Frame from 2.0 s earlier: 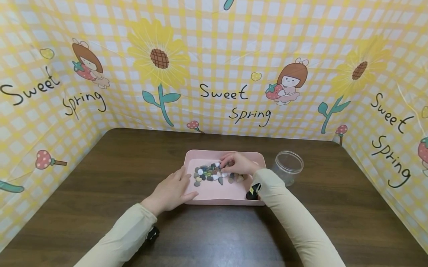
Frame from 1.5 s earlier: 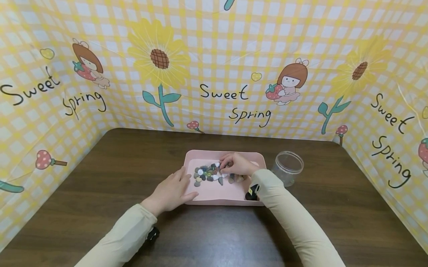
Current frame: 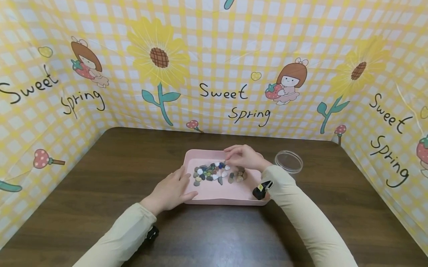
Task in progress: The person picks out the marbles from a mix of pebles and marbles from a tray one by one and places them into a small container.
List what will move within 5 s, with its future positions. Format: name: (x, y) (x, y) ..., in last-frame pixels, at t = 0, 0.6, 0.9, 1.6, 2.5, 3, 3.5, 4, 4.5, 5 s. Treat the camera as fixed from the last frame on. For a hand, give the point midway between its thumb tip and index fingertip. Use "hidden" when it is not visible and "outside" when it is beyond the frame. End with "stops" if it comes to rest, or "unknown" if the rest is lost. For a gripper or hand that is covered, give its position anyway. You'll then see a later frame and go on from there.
clear amber glass marble: (225, 162) (229, 160) (232, 159) (243, 158) (262, 156) (271, 156) (279, 155) (285, 154) hidden hidden
right hand: (219, 161) (223, 159) (226, 158) (236, 157) (255, 154) (264, 155) (273, 154) (278, 154) stops

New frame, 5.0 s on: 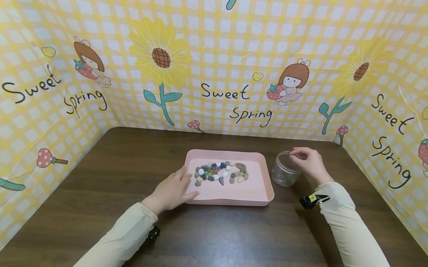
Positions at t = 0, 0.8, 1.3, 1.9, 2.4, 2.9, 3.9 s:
right hand: (282, 155) (259, 146) (239, 151) (224, 153) (219, 157) (216, 163) (214, 168)

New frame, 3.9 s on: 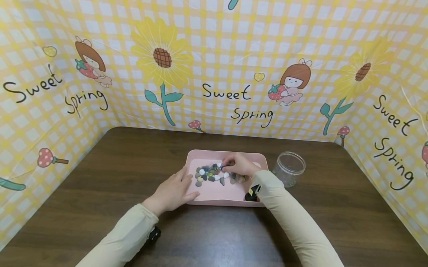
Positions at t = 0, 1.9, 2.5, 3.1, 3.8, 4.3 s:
dark blue marble: (223, 165) (227, 157) (230, 158) (242, 157) (255, 156) (265, 157)
right hand: (215, 168) (221, 157) (224, 157) (236, 157) (248, 157) (258, 158)

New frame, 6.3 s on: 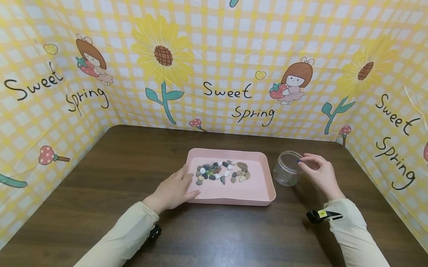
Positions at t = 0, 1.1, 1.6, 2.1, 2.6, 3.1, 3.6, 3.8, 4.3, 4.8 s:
right hand: (291, 161) (289, 154) (266, 148) (247, 146) (231, 151) (227, 152) (219, 156) (218, 157) (215, 162) (213, 166)

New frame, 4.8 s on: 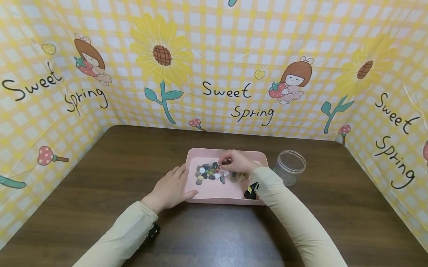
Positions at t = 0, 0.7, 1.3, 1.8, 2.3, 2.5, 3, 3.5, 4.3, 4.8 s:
clear orange glass marble: (219, 167) (219, 167) (222, 162) (225, 160) (230, 157) (233, 156) (241, 157) (252, 156) (272, 155) (282, 155)
right hand: (212, 166) (212, 168) (215, 161) (219, 159) (225, 157) (227, 156) (236, 157) (245, 157) (264, 155) (274, 155)

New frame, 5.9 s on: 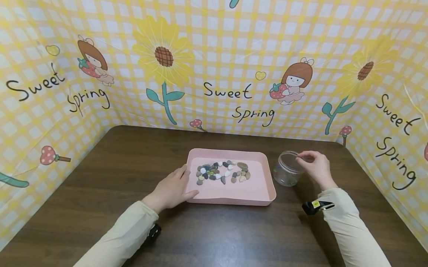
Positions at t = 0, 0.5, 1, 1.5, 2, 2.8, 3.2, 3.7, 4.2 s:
right hand: (289, 157) (283, 150) (256, 147) (233, 151) (222, 153) (212, 161) (210, 168) stops

